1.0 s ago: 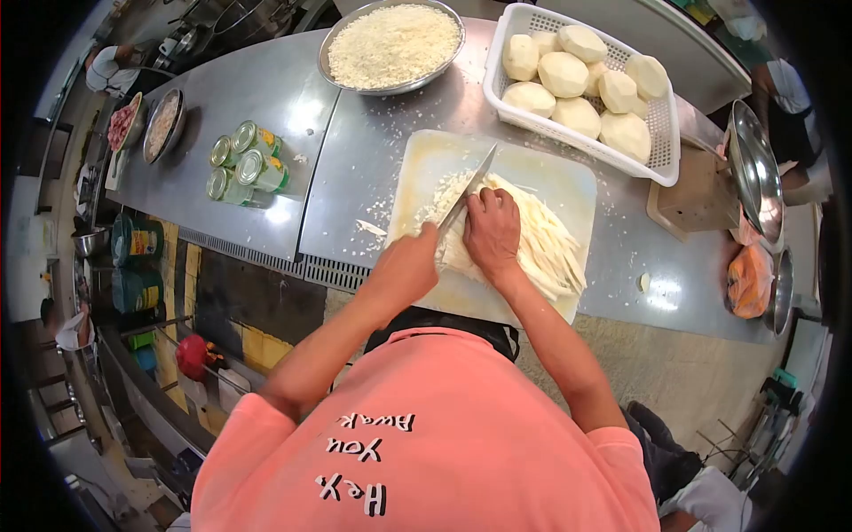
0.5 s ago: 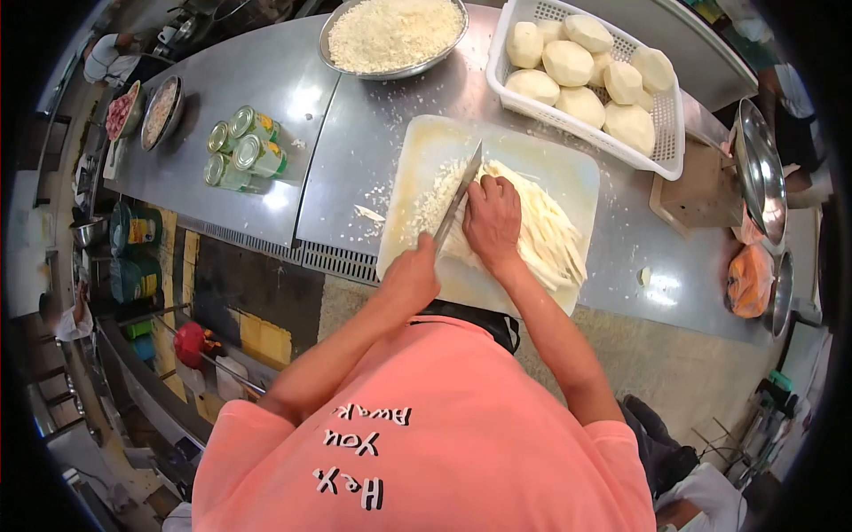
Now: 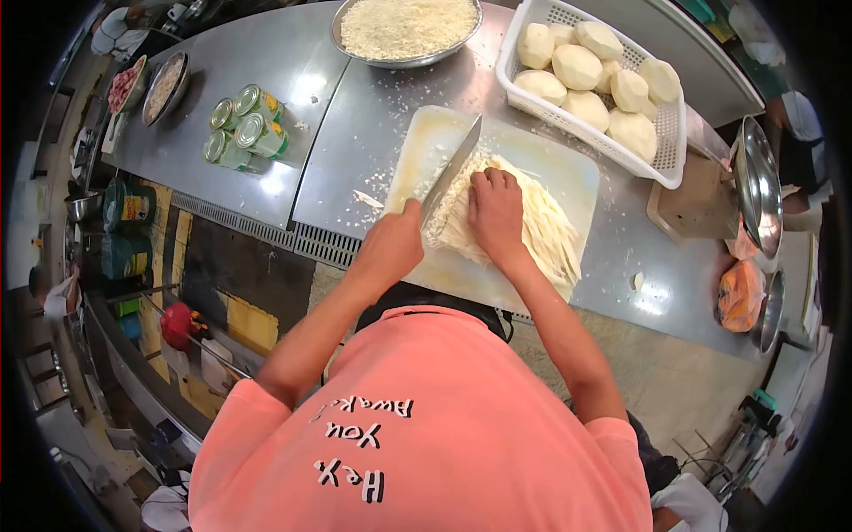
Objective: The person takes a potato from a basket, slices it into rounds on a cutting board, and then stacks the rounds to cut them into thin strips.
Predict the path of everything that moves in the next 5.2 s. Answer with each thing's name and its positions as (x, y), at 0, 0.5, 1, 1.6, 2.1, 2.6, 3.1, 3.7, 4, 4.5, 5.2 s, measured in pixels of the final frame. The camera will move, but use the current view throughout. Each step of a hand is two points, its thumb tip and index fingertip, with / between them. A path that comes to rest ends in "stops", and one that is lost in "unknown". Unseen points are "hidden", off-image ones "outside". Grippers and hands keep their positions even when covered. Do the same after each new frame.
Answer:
large kitchen knife: (447, 176) (454, 193) (459, 180) (459, 177) (443, 175) (425, 162) (455, 162) (482, 165) (483, 167) (488, 162) (479, 172)
bunch of potato strips: (522, 221) (522, 216) (522, 217) (524, 218) (524, 219) (503, 220) (519, 219) stops
left hand: (416, 225)/(410, 214) (427, 257)/(424, 241) (441, 240)/(430, 228) (440, 237)/(430, 226) (416, 229)/(408, 218) (400, 223)/(392, 208) (410, 213)/(410, 200) (438, 208)/(438, 196) (430, 213)/(435, 197) (432, 206)/(435, 192) (426, 220)/(428, 206)
right hand: (474, 189)/(476, 179) (469, 206)/(462, 193) (470, 205)/(464, 194) (472, 207)/(465, 194) (477, 208)/(471, 196) (508, 149)/(505, 144) (500, 172)/(503, 164) (494, 180)/(495, 171) stops

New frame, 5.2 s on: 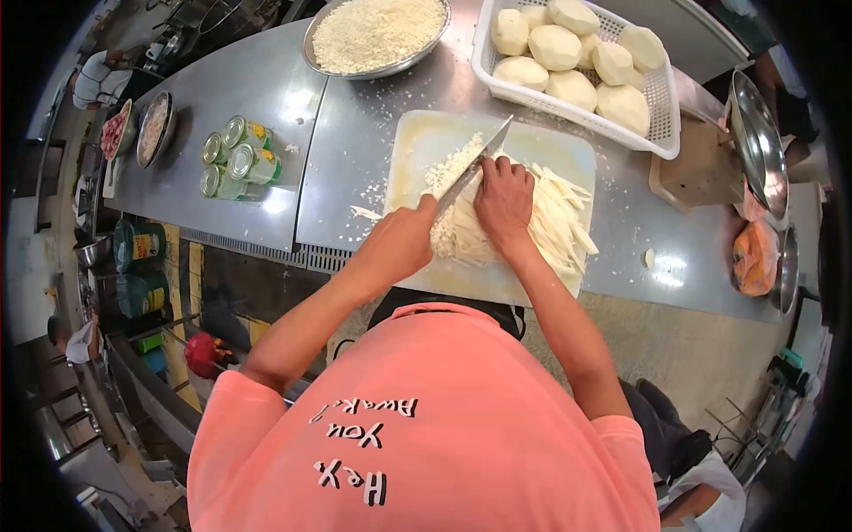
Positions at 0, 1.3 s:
left hand: (421, 228)/(421, 214) (432, 244)/(426, 230)
right hand: (486, 176)/(488, 165) (477, 197)/(474, 186)

